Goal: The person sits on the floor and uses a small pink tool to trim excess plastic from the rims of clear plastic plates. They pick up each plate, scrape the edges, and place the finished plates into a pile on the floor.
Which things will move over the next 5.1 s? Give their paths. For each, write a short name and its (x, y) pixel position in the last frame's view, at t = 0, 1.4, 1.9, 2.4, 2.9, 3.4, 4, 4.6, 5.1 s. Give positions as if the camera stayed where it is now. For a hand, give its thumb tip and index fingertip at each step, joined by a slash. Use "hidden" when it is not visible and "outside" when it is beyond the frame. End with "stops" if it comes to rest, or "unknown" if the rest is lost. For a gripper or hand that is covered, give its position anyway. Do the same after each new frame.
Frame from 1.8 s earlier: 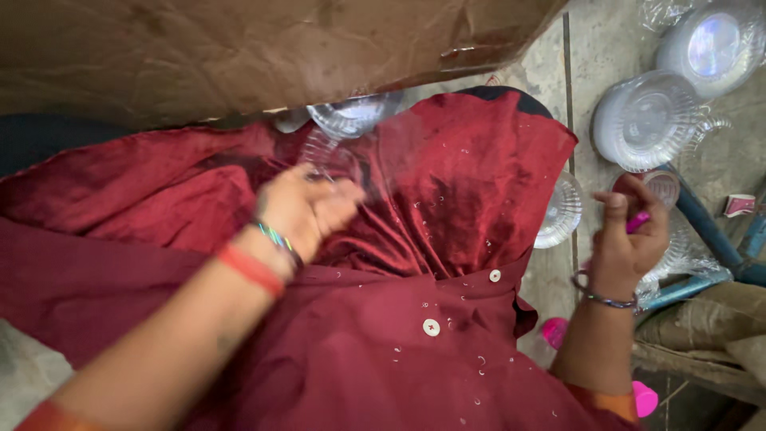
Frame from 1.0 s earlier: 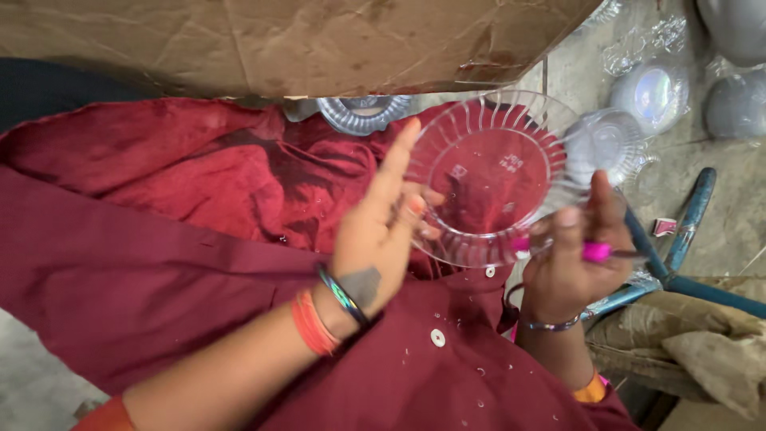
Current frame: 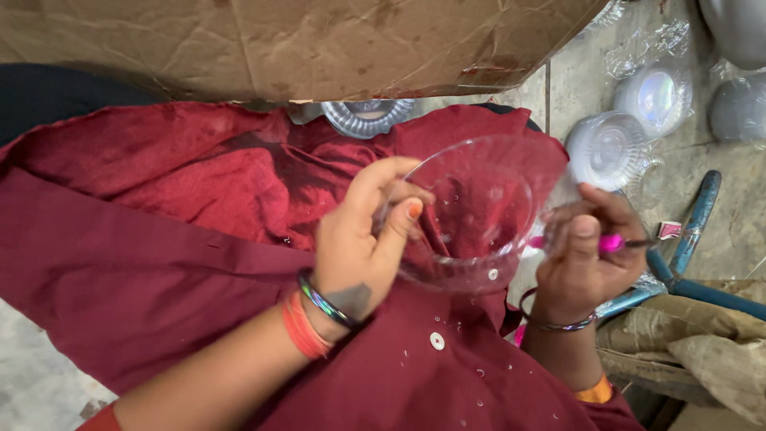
small pink trimming tool: (607, 243) (553, 272) (545, 273) (582, 254) (510, 250) (512, 312) (510, 311) (519, 302) (521, 302)
clear ribbed plastic plate: (469, 214) (458, 302) (460, 310) (483, 249) (437, 300) (427, 299) (426, 301) (429, 307) (430, 309)
left hand: (415, 199)/(414, 155) (506, 263)/(492, 253) (510, 275)/(496, 265) (479, 223)/(475, 178) (451, 244)/(477, 226) (448, 244)/(468, 230) (447, 245)/(470, 235) stops
right hand: (592, 220)/(594, 192) (561, 261)/(546, 275) (556, 271)/(545, 274) (539, 247)/(548, 219) (529, 250)/(500, 251) (529, 301)/(513, 301) (520, 304)/(514, 302) (528, 302)/(508, 298) (531, 305)/(508, 306)

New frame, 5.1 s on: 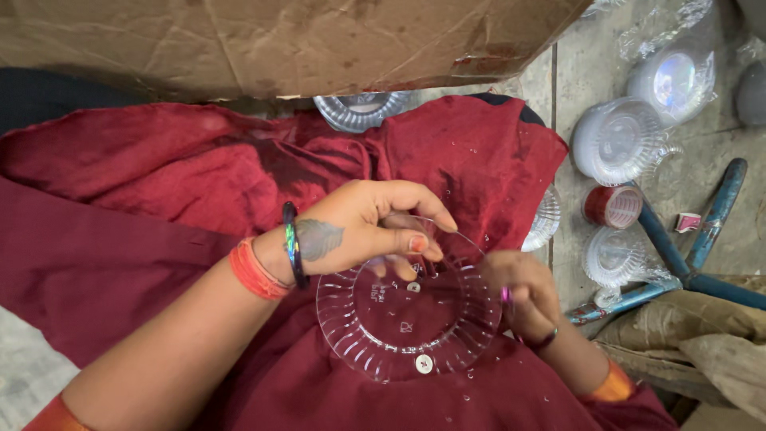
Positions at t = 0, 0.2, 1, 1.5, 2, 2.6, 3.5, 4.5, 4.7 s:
small pink trimming tool: (505, 295) (498, 287) (504, 285) (559, 268) (538, 288) (602, 237) (545, 244) (504, 327) (488, 278)
clear ribbed plastic plate: (409, 300) (410, 304) (408, 303) (495, 225) (539, 225) stops
clear ribbed plastic plate: hidden hidden hidden hidden hidden (313, 147) (398, 268) (389, 313) (399, 321)
left hand: (423, 241)/(446, 227) (421, 244)/(445, 230) (414, 240)/(435, 225) (447, 185)/(444, 157) (311, 109)/(302, 106) (310, 156)/(309, 147) (399, 213)/(413, 194) (415, 262)/(432, 263) (433, 274)/(446, 270)
right hand: (513, 297)/(494, 298) (509, 295)/(492, 292) (511, 291)/(492, 296) (549, 256)/(542, 230) (557, 243)/(555, 245) (583, 214)/(595, 200) (576, 243)/(536, 207) (503, 326)/(499, 328) (501, 281)/(484, 285)

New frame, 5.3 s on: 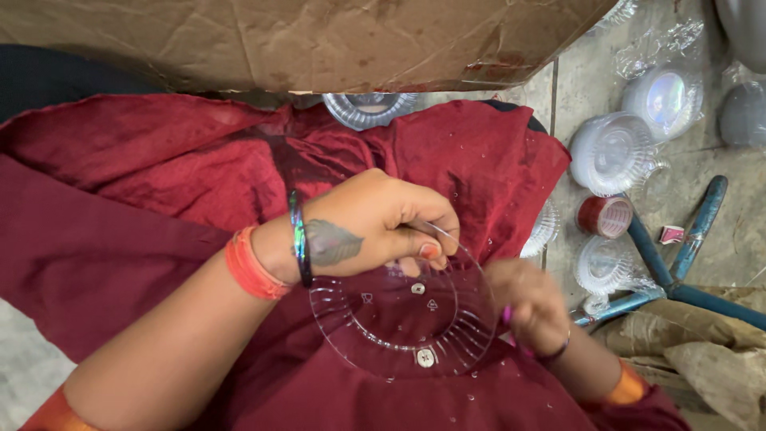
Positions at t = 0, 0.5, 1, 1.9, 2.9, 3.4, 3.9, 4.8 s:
small pink trimming tool: (506, 315) (495, 285) (490, 292) (477, 343) (480, 296) (491, 311) (490, 309) (494, 328)
left hand: (432, 249)/(445, 248) (443, 264)/(456, 261) (433, 253)/(446, 252) (425, 252)/(438, 250) (416, 246)/(429, 240) (403, 234)/(416, 225) (394, 243)/(416, 228) (392, 236)/(413, 219)
right hand: (505, 318)/(489, 317) (504, 285)/(496, 287) (502, 295)/(491, 294) (493, 336)/(483, 329) (493, 297)/(475, 299) (497, 310)/(475, 308) (494, 309)/(482, 309) (500, 331)/(482, 323)

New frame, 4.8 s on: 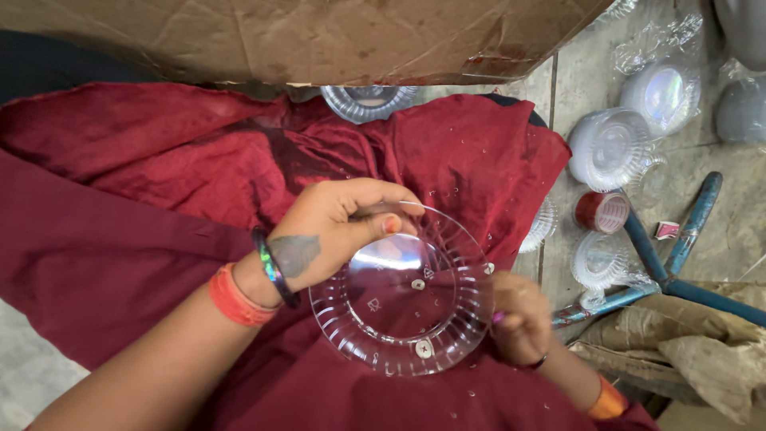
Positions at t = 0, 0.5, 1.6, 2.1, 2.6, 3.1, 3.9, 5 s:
small pink trimming tool: (497, 317) (466, 335) (479, 247) (486, 308) (482, 303) (480, 299) (472, 334) (480, 318)
clear ribbed plastic plate: (402, 289) (389, 285) (396, 297) (395, 301) (392, 306) (389, 304) (388, 300) (396, 284)
left hand: (397, 225)/(417, 208) (383, 220)/(400, 201) (430, 224)/(434, 227) (420, 235)/(434, 238) (417, 235)/(429, 241) (417, 230)/(425, 235) (416, 229)/(425, 233) (394, 198)/(402, 202)
right hand: (503, 320)/(484, 313) (485, 328)/(480, 318) (494, 248)/(471, 254) (498, 301)/(488, 305) (491, 303)/(480, 304) (488, 303)/(476, 299) (484, 329)/(476, 322) (489, 318)/(471, 304)

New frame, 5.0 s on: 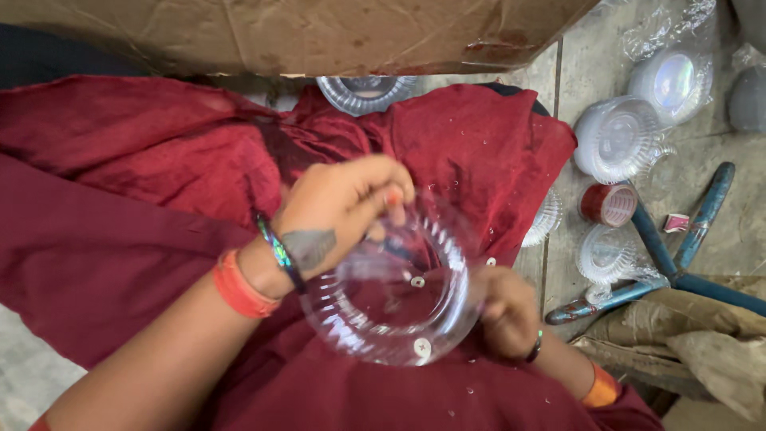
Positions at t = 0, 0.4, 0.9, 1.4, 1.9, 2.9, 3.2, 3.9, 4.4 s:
small pink trimming tool: (481, 310) (638, 245) (563, 251) (578, 212) (571, 148) (476, 127) (487, 156) (456, 129) (438, 153)
clear ribbed plastic plate: (394, 275) (575, 189) (543, 220) (540, 202) hidden hidden hidden hidden hidden
clear ribbed plastic plate: hidden hidden hidden (353, 101) (471, 131) (372, 81) (379, 99) (344, 140) (331, 136)
left hand: (390, 186)/(399, 190) (452, 181)/(450, 156) (331, 70)/(311, 62) (342, 107)/(349, 111) (451, 79)/(440, 2) outside (380, 18)/(408, 2) (395, 93)/(404, 95) (390, 93)/(395, 98)
right hand: (490, 310)/(472, 295) (613, 220)/(634, 207) (556, 238)/(573, 231) (571, 182)/(600, 159) (530, 116)/(560, 76) (446, 105)/(484, 52) (453, 131)/(475, 93) (457, 218)/(446, 136) (415, 233)/(444, 137)

